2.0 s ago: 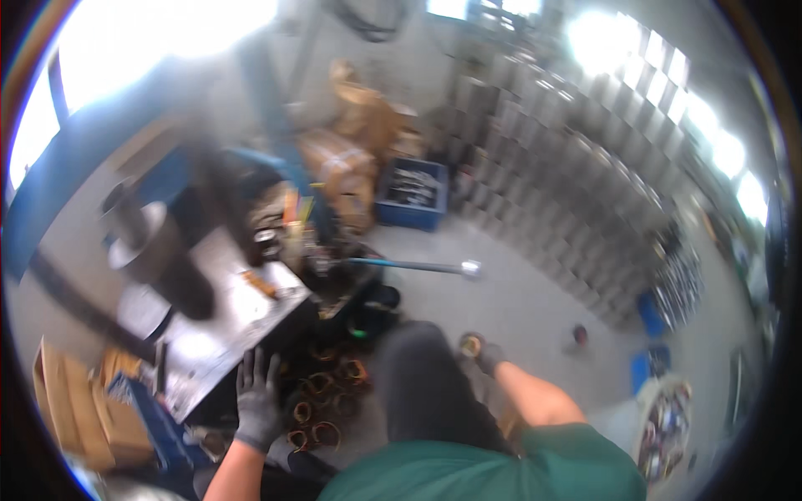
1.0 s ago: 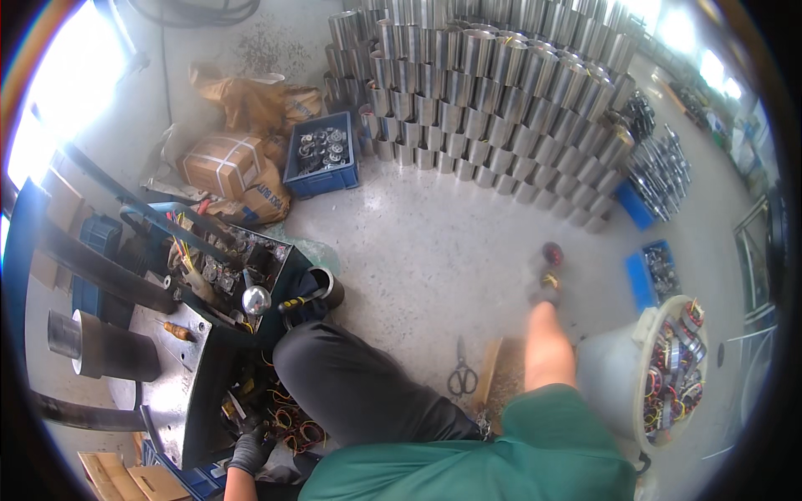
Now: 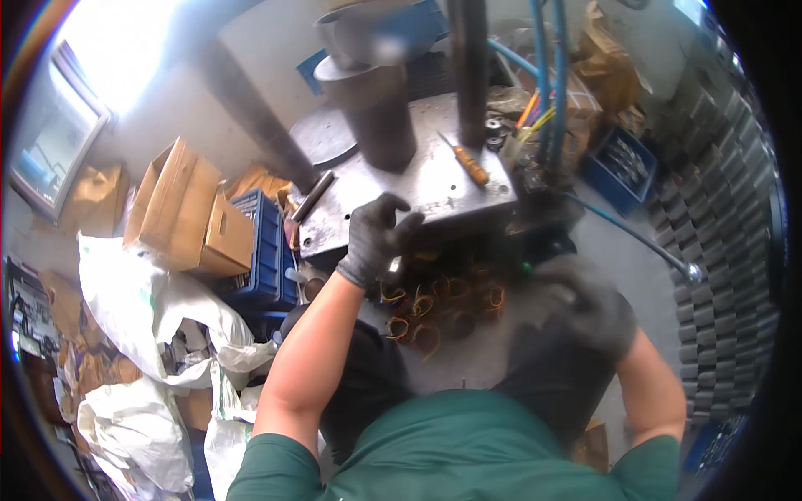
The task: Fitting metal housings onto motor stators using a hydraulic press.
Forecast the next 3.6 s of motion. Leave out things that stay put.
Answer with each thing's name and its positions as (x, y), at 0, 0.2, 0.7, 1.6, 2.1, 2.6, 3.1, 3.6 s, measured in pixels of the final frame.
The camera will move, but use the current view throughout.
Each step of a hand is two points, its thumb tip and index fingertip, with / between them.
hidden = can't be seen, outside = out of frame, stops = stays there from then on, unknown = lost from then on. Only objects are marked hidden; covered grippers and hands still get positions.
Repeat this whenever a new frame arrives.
wound motor stator with lead wires: hidden hidden hidden hidden hidden (354, 186) (356, 168) (356, 168)
wound motor stator with lead wires: hidden hidden hidden hidden (417, 338) (376, 226) (356, 215) (339, 205)
left hand: (418, 216)/(405, 211) (405, 179)/(400, 177) (401, 181)/(395, 175) (399, 191)/(399, 184) (330, 168)/(334, 163) (302, 169)/(303, 164) (395, 202)/(369, 174) (397, 196)/(391, 174)
right hand: (548, 305)/(544, 277) (458, 326)/(451, 307) (401, 323)/(394, 319) (403, 341)/(398, 338) (442, 337)/(434, 331) (379, 217)/(373, 192) (429, 181)/(425, 160) (481, 191)/(479, 181)

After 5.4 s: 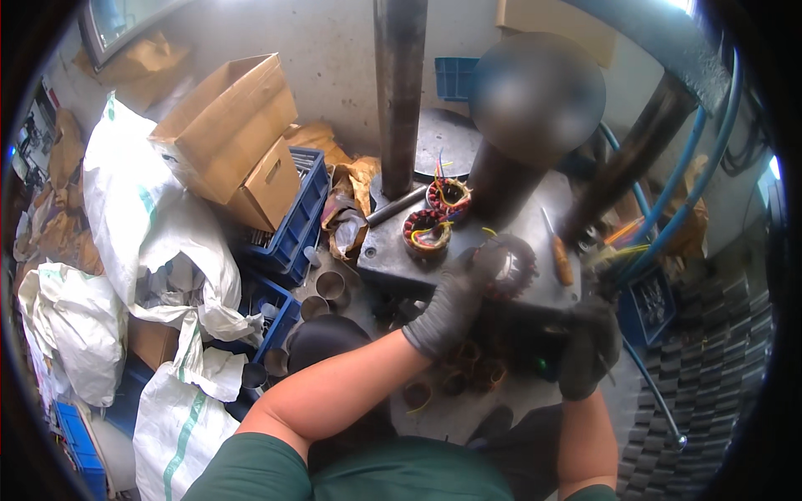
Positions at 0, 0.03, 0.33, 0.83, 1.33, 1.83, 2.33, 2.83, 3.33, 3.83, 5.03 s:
wound motor stator with lead wires: (505, 266) (506, 266) (511, 270) (508, 276) (548, 306) (530, 320) (525, 329) (527, 334) (523, 337) (533, 339) (519, 344)
left hand: (497, 250)/(510, 254) (499, 252)/(509, 254) (509, 260)/(513, 260) (515, 265)/(516, 265) (528, 303)/(530, 288) (526, 313)/(525, 273) (521, 316)/(521, 284) (521, 313)/(523, 290) (516, 319)/(519, 305) (523, 331)/(529, 314) (510, 305)/(508, 291)
right hand: (576, 311)/(573, 298) (572, 318)/(569, 306) (541, 317)/(538, 305) (533, 323)/(527, 313) (528, 310)/(528, 282) (506, 328)/(527, 288) (502, 334)/(523, 292) (503, 337)/(527, 298) (516, 331)/(532, 295) (520, 339)/(547, 303) (506, 350)/(540, 306)

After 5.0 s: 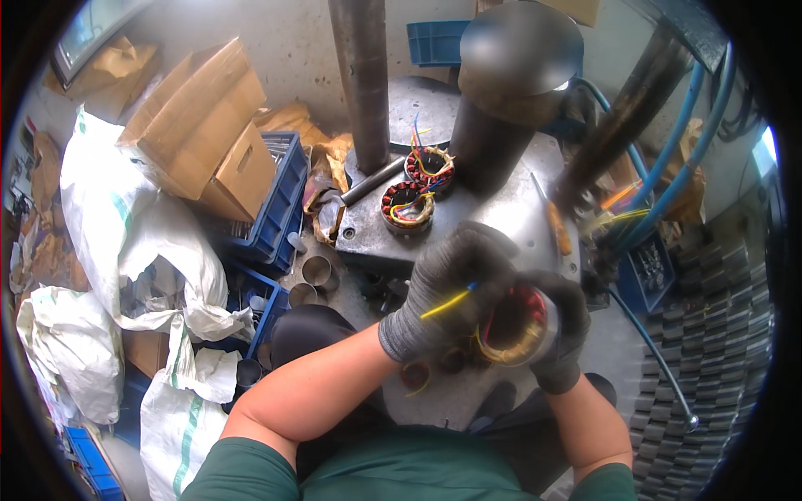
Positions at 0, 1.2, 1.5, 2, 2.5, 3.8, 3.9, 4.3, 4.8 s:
wound motor stator with lead wires: (515, 324) (564, 272) (540, 280) (522, 277) (521, 273) (520, 263) (521, 264) (520, 263) (513, 258)
left hand: (503, 282)/(499, 267) (497, 293)/(510, 255) (510, 315)/(542, 254) (514, 318)/(518, 233) (515, 308)/(506, 225) (515, 296)/(505, 215) (513, 293)/(503, 215) (511, 298)/(504, 217) (517, 291)/(501, 208)
right hand: (502, 332)/(536, 281) (576, 265)/(566, 247) (551, 265)/(541, 254) (545, 279)/(553, 262) (571, 278)/(562, 261) (553, 292)/(567, 254) (547, 296)/(570, 254) (533, 294)/(562, 261) (528, 290)/(559, 259)

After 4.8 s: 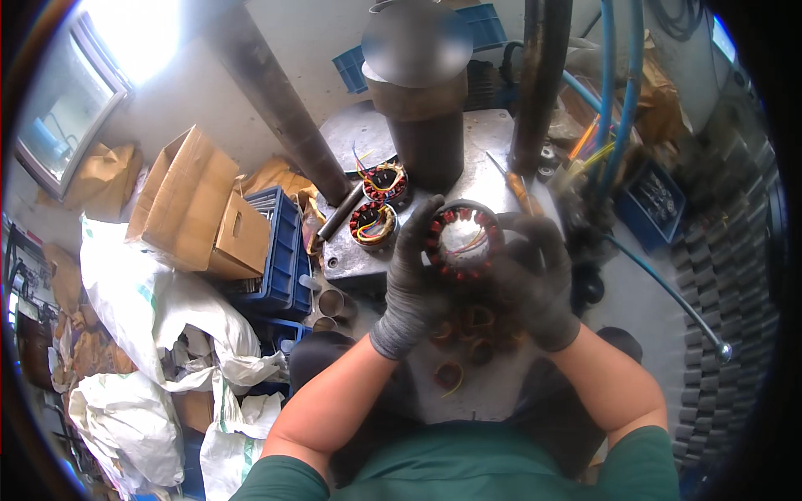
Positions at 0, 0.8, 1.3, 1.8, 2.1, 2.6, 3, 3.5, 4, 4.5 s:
wound motor stator with lead wires: (464, 242) (465, 242) (463, 238) (485, 247) (491, 231) (446, 233) (444, 237) (478, 258) (483, 270) (483, 263)
left hand: (484, 271)/(431, 202) (479, 269)/(431, 207) (475, 263)/(432, 206) (478, 270)/(461, 217) (453, 255)/(453, 227) (408, 233)/(463, 218) (467, 253)/(437, 206) (496, 281)/(452, 205) (461, 259)/(475, 234) (476, 253)/(452, 213)
right hand: (491, 267)/(510, 228) (485, 267)/(502, 224) (491, 263)/(506, 219) (496, 239)/(505, 217) (510, 228)/(521, 206) (507, 224)/(505, 207) (502, 212)/(491, 198) (506, 230)/(465, 223) (496, 248)/(470, 224) (490, 253)/(472, 227)

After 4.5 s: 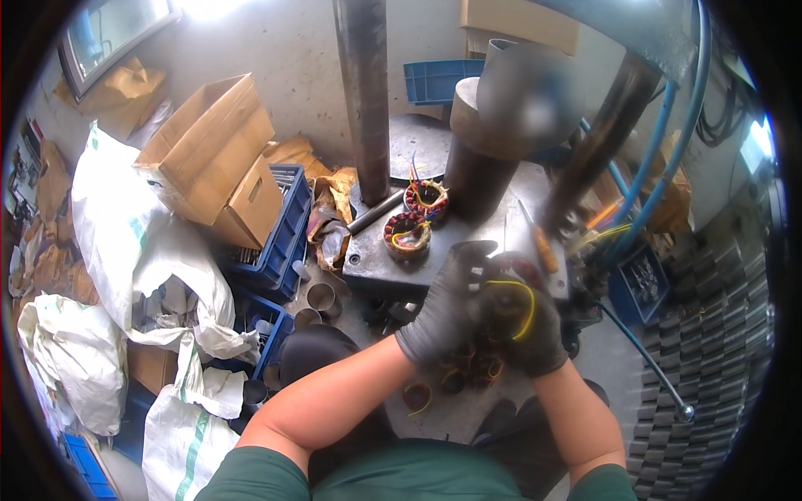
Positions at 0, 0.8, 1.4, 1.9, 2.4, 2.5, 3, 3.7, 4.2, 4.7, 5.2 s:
wound motor stator with lead wires: (508, 298) (509, 293) (503, 290) (512, 287) (513, 293) (517, 291) (520, 290) (479, 248) (529, 40) (516, 44) (519, 51)
blue press lever with ball knob: (649, 354) (649, 354) (649, 354) (649, 354) (649, 354) (649, 354) (649, 354) (645, 349) (684, 254) (670, 252) (666, 264)
left hand: (505, 288)/(493, 247) (501, 286)/(502, 255) (492, 282)/(491, 250) (494, 279)/(495, 253) (484, 293)/(484, 279) (487, 290)/(483, 279) (501, 312)/(518, 269) (483, 271)/(477, 243) (513, 69)/(499, 30) (507, 56)/(482, 41) (511, 64)/(486, 45)
right hand: (517, 291)/(503, 264) (507, 311)/(499, 272) (492, 316)/(502, 269) (506, 299)/(523, 259) (505, 306)/(520, 266) (505, 302)/(520, 264) (521, 291)/(507, 263) (673, 380)/(680, 367) (716, 251)/(728, 231) (702, 247)/(711, 234) (700, 256)/(709, 245)

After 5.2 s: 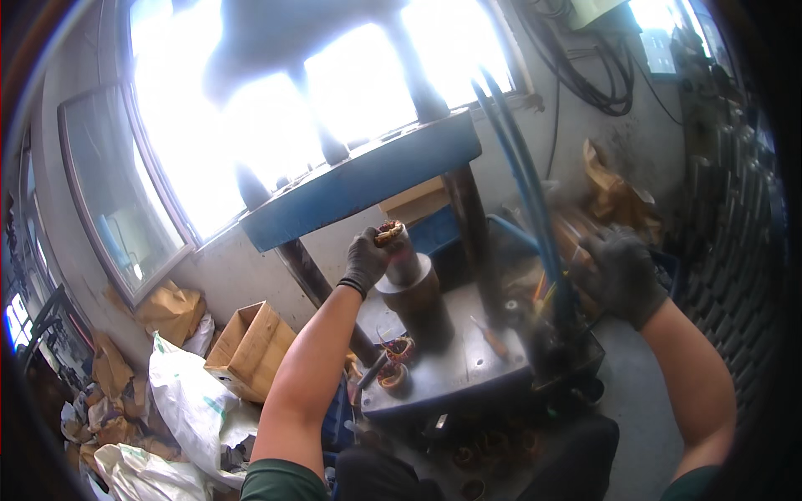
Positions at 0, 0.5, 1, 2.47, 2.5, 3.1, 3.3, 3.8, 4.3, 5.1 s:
shiny cylindrical steel housing: hidden hidden hidden (329, 443) (317, 432) (337, 248) (350, 225) (378, 209) (374, 211) (385, 213)
blue press lever with ball knob: (579, 286) (596, 322) (599, 357) (607, 317) (611, 312) (603, 283) (587, 277) (594, 350) (601, 372) (611, 385)
left hand: (399, 242)/(383, 236) (401, 237)/(386, 229) (328, 325)/(326, 317) (316, 460)/(318, 454) (299, 450)/(305, 441) (341, 249)/(332, 242) (358, 216)/(341, 213) (391, 207)/(365, 200) (395, 220)/(363, 213) (413, 243)/(386, 232)
right hand: (575, 267)/(588, 246) (601, 300)/(610, 281) (633, 374)/(622, 343) (636, 242)/(629, 214) (629, 232)/(622, 202) (594, 249)/(593, 231) (585, 256)/(587, 221) (611, 350)/(620, 321) (610, 430)/(624, 422) (620, 437)/(636, 437)

